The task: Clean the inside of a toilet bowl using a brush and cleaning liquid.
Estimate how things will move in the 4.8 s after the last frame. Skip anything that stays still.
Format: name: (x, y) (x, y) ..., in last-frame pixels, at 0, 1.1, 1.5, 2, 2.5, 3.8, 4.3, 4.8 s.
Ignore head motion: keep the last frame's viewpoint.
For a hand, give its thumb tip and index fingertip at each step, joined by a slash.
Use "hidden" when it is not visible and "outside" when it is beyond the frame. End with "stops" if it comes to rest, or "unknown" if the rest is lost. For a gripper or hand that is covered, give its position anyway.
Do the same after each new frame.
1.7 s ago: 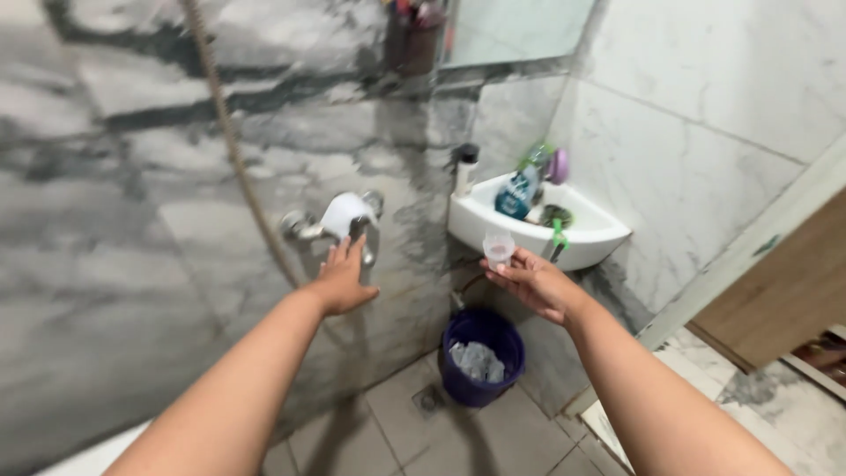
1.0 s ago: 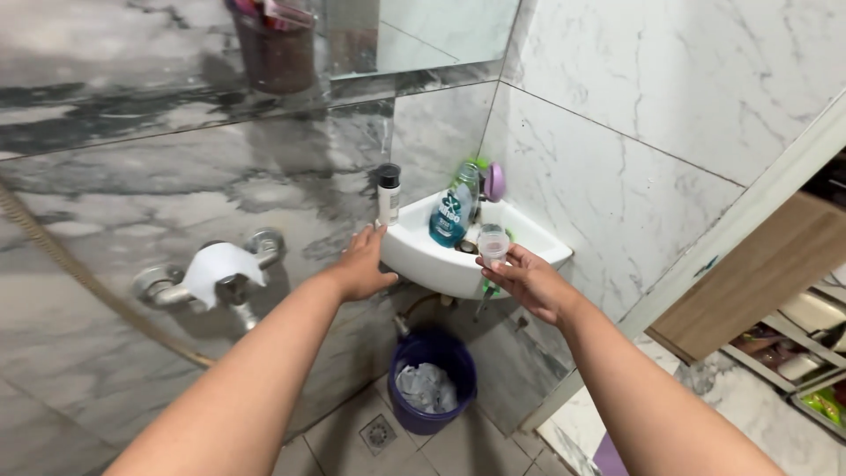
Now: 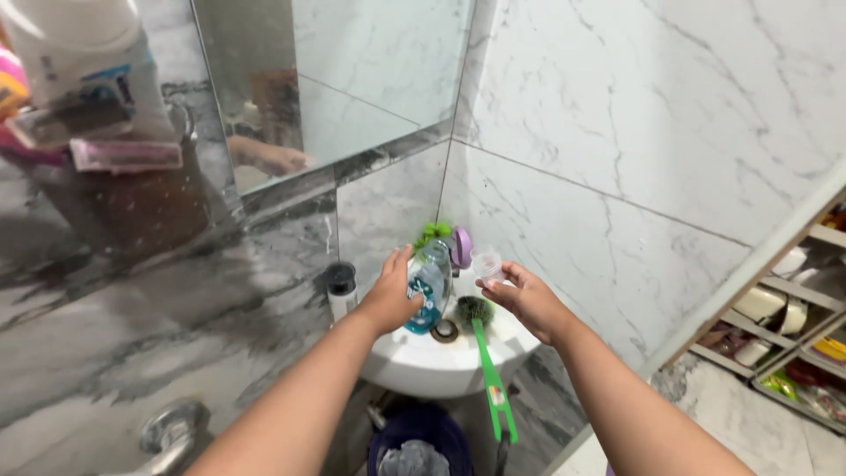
clear plastic bottle cap: (486, 266) (451, 247) (457, 250) (465, 254) (463, 252) (455, 255) (436, 243) (436, 243)
green toilet brush: (486, 366) (486, 366) (486, 366) (486, 366) (486, 366) (486, 366) (487, 364) (506, 357)
left hand: (420, 298)/(406, 245) (440, 280)/(420, 230) (444, 282)/(425, 236) (449, 289)/(438, 260) (447, 291)/(436, 263) (439, 296)/(425, 261) (401, 292)/(398, 273) (394, 305)/(394, 288)
right hand: (490, 284)/(485, 268) (467, 241)/(444, 223) (467, 255)/(438, 238) (453, 257)/(454, 237) (452, 255)/(444, 237) (447, 258)/(468, 233) (468, 345)/(495, 360) (485, 347)/(495, 354)

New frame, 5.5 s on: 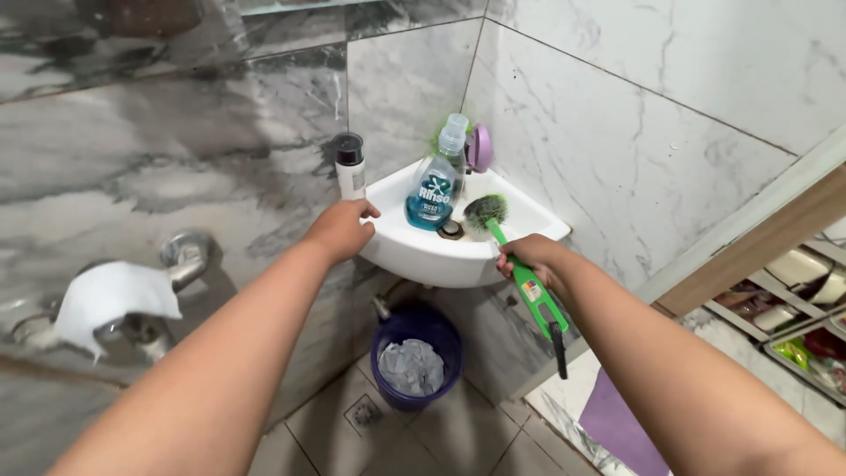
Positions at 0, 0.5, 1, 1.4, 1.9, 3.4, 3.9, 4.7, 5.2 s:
green toilet brush: (516, 264) (482, 302) outside outside outside outside outside outside outside
left hand: (370, 227)/(375, 215) (301, 300)/(309, 286) (120, 472)/(144, 446) outside outside outside outside outside outside
right hand: (500, 249)/(503, 256) (474, 269)/(474, 273) (357, 400)/(357, 406) outside outside outside outside outside outside

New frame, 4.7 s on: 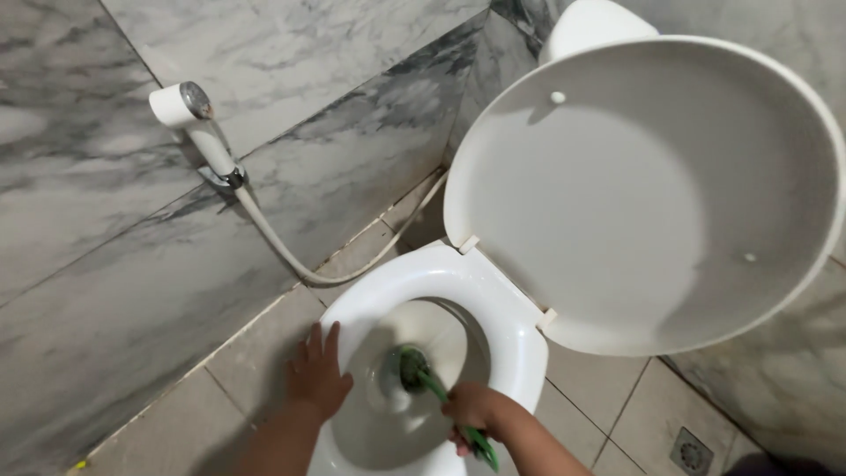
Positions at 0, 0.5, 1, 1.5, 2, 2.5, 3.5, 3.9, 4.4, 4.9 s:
green toilet brush: (447, 401) (409, 389) (412, 386) (416, 382) (416, 383) (413, 371) (414, 382) (419, 374) (416, 379) (400, 372)
left hand: (350, 380)/(334, 327) (347, 349)/(329, 310) (340, 343)/(329, 307) (345, 325)/(334, 301) (349, 313)/(340, 289) (349, 313)/(340, 290) (352, 312)/(342, 288) (350, 309)/(340, 286) (347, 310)/(337, 284) (346, 316)/(337, 290)
right hand: (445, 418)/(447, 426) (424, 410)/(425, 416) unknown

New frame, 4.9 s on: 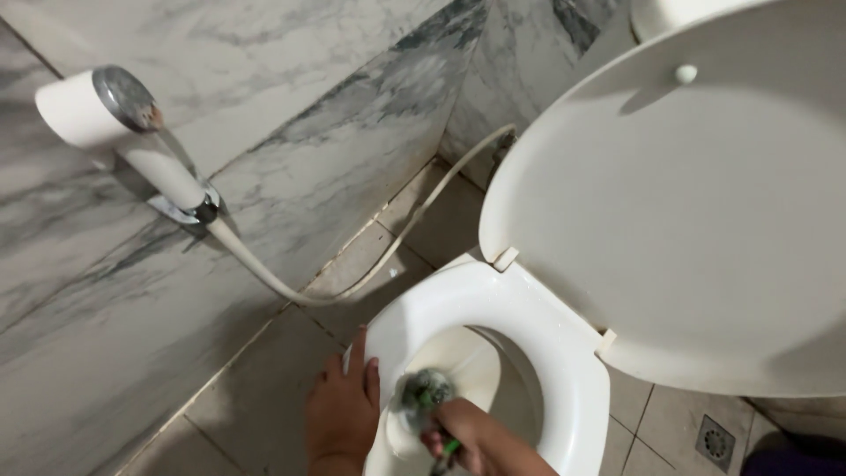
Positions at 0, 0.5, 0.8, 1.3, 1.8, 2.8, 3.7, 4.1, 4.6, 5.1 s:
green toilet brush: (438, 419) (434, 405) (441, 405) (466, 419) (465, 444) (472, 425) (453, 441) (465, 469) outside (476, 439)
left hand: (375, 366)/(360, 331) (373, 368)/(357, 333) (375, 365)/(358, 331) (375, 362)/(360, 328) (365, 370)/(350, 337) (359, 432)/(333, 399) (359, 439)/(334, 404) (359, 434)/(333, 400) stops
right hand: (431, 423)/(434, 426) (426, 396)/(429, 400) (438, 401)/(438, 407) (472, 436)/(477, 435) (480, 460)/(473, 438) (466, 432)/(478, 447) (448, 446)/(472, 461) outside outside (478, 435)/(485, 452)

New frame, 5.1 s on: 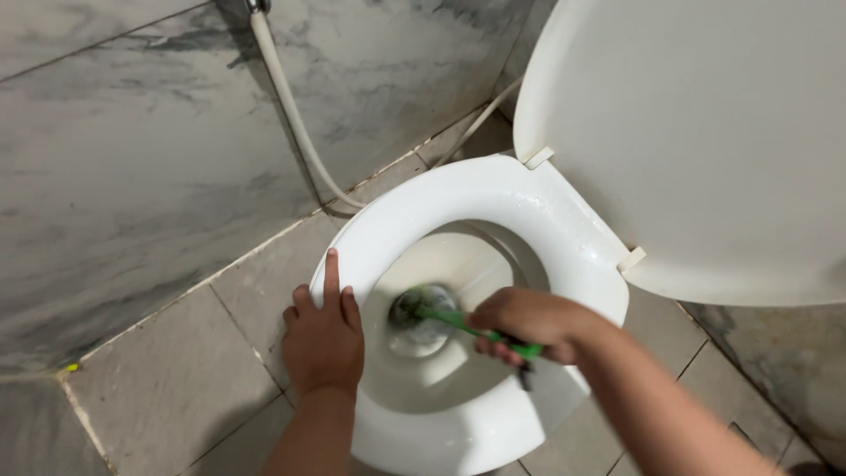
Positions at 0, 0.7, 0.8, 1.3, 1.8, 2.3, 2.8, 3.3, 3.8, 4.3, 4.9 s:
green toilet brush: (467, 324) (458, 351) (459, 339) (453, 353) (443, 339) (444, 341) (465, 320) (503, 265) (470, 306) (478, 285) (447, 386)
right hand: (469, 319)/(473, 338) (479, 364)/(493, 379) (487, 354)/(491, 362) (479, 362)/(497, 376) (434, 341)/(440, 356) (433, 346)/(441, 359) (479, 322)/(480, 332) (525, 263)/(512, 270) (478, 327)/(478, 331) (494, 297)/(501, 303) (475, 436)/(462, 383)

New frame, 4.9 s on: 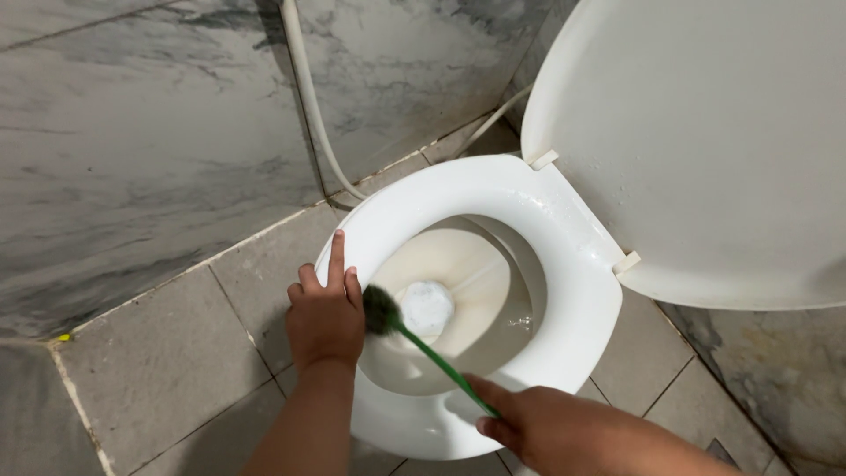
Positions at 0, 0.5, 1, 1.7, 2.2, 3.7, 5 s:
green toilet brush: (452, 374) (440, 336) (458, 331) (448, 316) (461, 337) (453, 347) (464, 327)
right hand: (478, 422)/(465, 373) (463, 359)/(470, 357) (467, 341)/(479, 350) (471, 343)/(478, 350) (464, 343)/(480, 362) (457, 364)/(464, 369) (468, 331)/(469, 343)

